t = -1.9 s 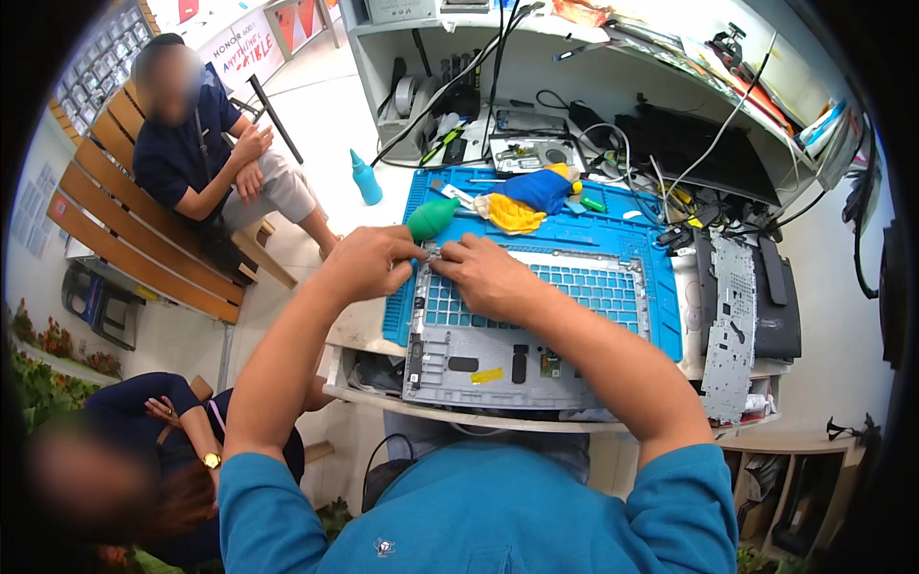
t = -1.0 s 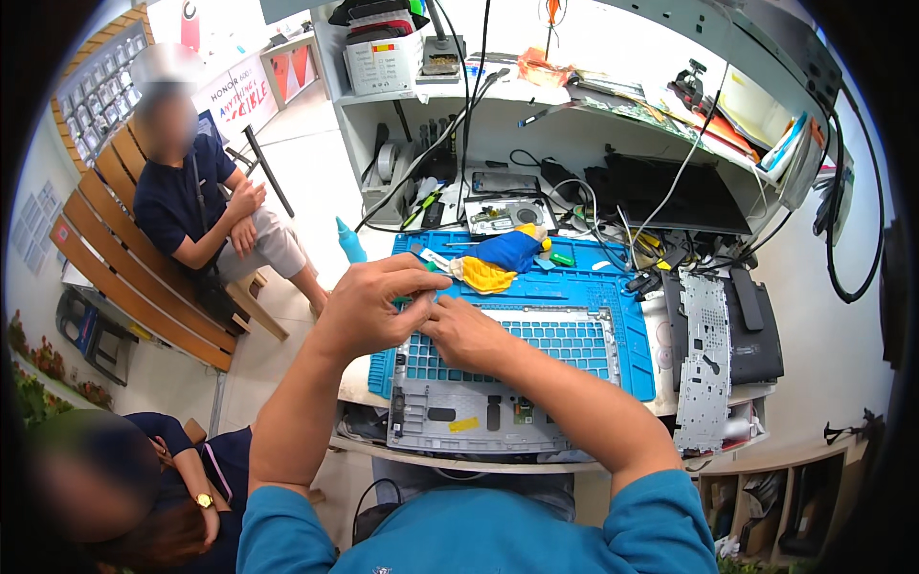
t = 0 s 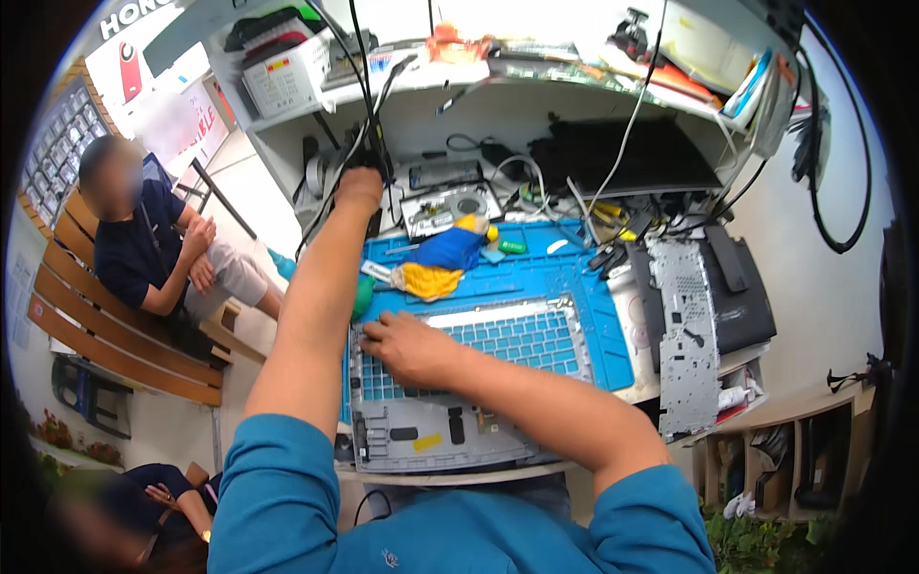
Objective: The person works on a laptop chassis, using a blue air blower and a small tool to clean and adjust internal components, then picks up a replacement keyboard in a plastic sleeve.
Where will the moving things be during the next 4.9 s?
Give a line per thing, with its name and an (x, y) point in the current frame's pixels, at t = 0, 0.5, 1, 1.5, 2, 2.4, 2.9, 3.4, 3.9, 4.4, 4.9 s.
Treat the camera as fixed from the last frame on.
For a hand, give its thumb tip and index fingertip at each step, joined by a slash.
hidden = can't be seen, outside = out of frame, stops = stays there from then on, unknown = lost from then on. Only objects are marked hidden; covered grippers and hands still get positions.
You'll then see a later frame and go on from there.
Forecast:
small white glue bottle with thin nozzle: hidden hidden (297, 291) (326, 305) (335, 304) (340, 297) stops
left hand: (369, 184)/(369, 183) (387, 208)/(379, 198) (278, 283)/(291, 273) (320, 298)/(324, 291) (335, 299)/(334, 290) (343, 289)/(341, 283) (347, 289)/(344, 288) (344, 289)/(342, 289) (350, 291)/(345, 290) stops
right hand: (385, 356)/(371, 347) (401, 357)/(373, 342) (403, 349)/(377, 337) (412, 345)/(378, 337) stops

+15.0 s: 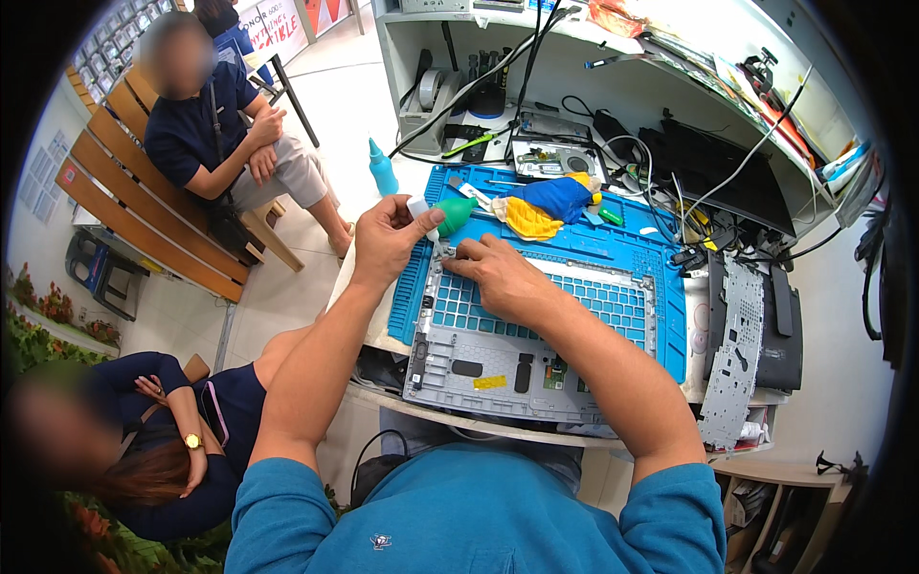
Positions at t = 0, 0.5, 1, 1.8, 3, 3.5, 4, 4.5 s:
small white glue bottle with thin nozzle: (421, 214) (416, 214) (414, 216) (414, 217) (412, 216) (403, 211) (395, 208) (412, 212)
left hand: (437, 211)/(426, 211) (430, 209)/(421, 205) (428, 207)/(420, 209) (430, 210)/(420, 213) (428, 210)/(418, 210) (412, 202)/(407, 204) (398, 195)/(400, 199) (424, 204)/(415, 204)

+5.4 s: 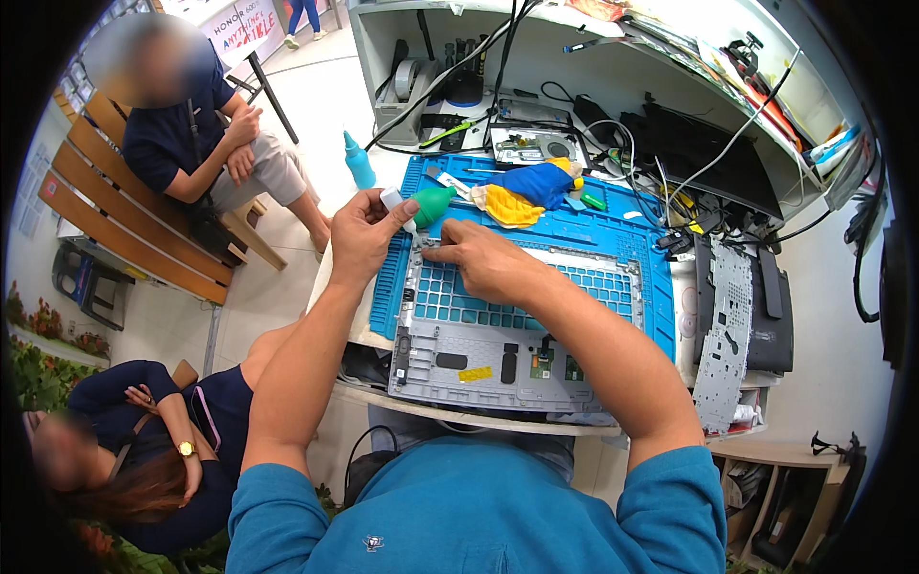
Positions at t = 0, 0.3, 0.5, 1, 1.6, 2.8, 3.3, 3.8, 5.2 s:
small white glue bottle with thin nozzle: (398, 208) (396, 208) (392, 205) (390, 208) (392, 208) (370, 199) (357, 226) (352, 234) (384, 259)
left hand: (411, 202)/(400, 198) (410, 204)/(399, 199) (406, 198)/(396, 196) (402, 199)/(393, 198) (405, 199)/(396, 200) (367, 185)/(377, 189) (329, 209)/(360, 206) (328, 220)/(349, 222) (398, 266)/(380, 246)

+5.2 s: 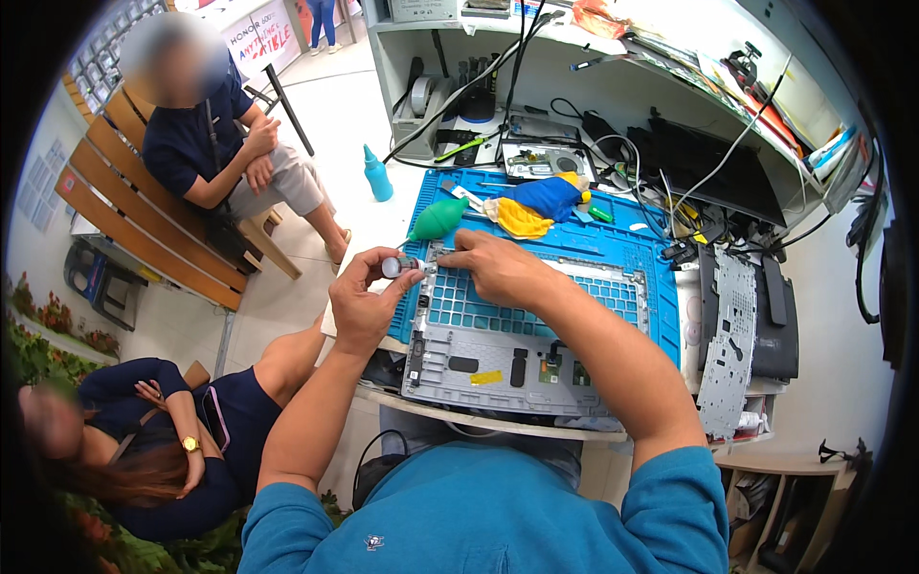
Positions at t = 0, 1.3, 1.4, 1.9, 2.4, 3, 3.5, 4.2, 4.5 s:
small white glue bottle with thin nozzle: (401, 267) (403, 274) (404, 273) (340, 249) (349, 255) (377, 236) outside hidden hidden
left hand: (414, 274)/(397, 255) (419, 282)/(402, 264) (419, 281)/(402, 262) (327, 246)/(331, 239) (322, 258)/(333, 243) (363, 239)/(364, 199) (499, 9)/outside (517, 8)/outside (519, 10)/outside
right hand: (478, 277)/(442, 263) (476, 279)/(441, 264) (476, 278)/(441, 264) (477, 275)/(441, 263) (477, 273)/(443, 262) (501, 330)/(476, 305) (620, 412)/(624, 389) (624, 423)/(631, 404) (622, 425)/(633, 411)

